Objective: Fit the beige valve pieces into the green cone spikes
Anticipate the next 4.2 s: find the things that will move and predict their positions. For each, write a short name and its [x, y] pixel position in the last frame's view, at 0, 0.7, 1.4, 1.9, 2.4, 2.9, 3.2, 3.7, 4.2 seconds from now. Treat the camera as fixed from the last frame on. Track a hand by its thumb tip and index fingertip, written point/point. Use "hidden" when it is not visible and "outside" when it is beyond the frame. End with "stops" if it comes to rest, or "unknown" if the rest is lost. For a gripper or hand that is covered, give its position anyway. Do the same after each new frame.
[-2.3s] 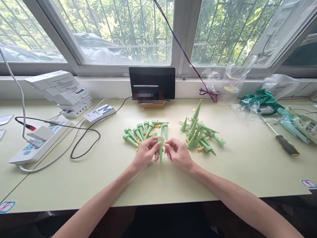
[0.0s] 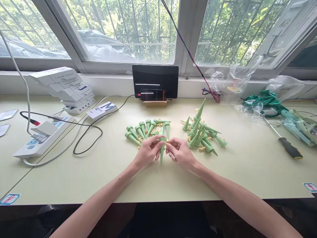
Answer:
green cone spike with beige valve: [162, 148] [162, 146] [161, 155] stops
left hand: [165, 143]/[167, 139] [165, 141]/[167, 137] [164, 147]/[165, 144] [164, 146]/[164, 144] [158, 137]/[158, 140] [158, 138]/[159, 142] [158, 138]/[159, 142] [165, 147]/[166, 146] [166, 146]/[166, 145]
right hand: [165, 143]/[167, 147] [166, 143]/[166, 147] [172, 136]/[172, 141] [171, 138]/[170, 141] [168, 141]/[166, 139] [169, 143]/[167, 143] [169, 142]/[168, 143] [166, 140]/[163, 141] [166, 141]/[165, 142]

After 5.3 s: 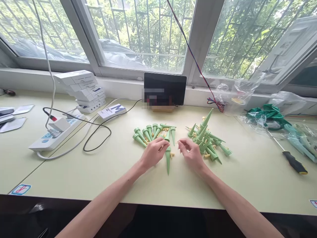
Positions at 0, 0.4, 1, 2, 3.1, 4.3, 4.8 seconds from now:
green cone spike with beige valve: [168, 159] [169, 159] [168, 154] [166, 149] stops
right hand: [179, 143]/[177, 145] [178, 142]/[177, 145] [179, 142]/[177, 143] [175, 145]/[174, 145] [174, 146]/[173, 146] [175, 145]/[173, 149] [173, 146]/[173, 150]

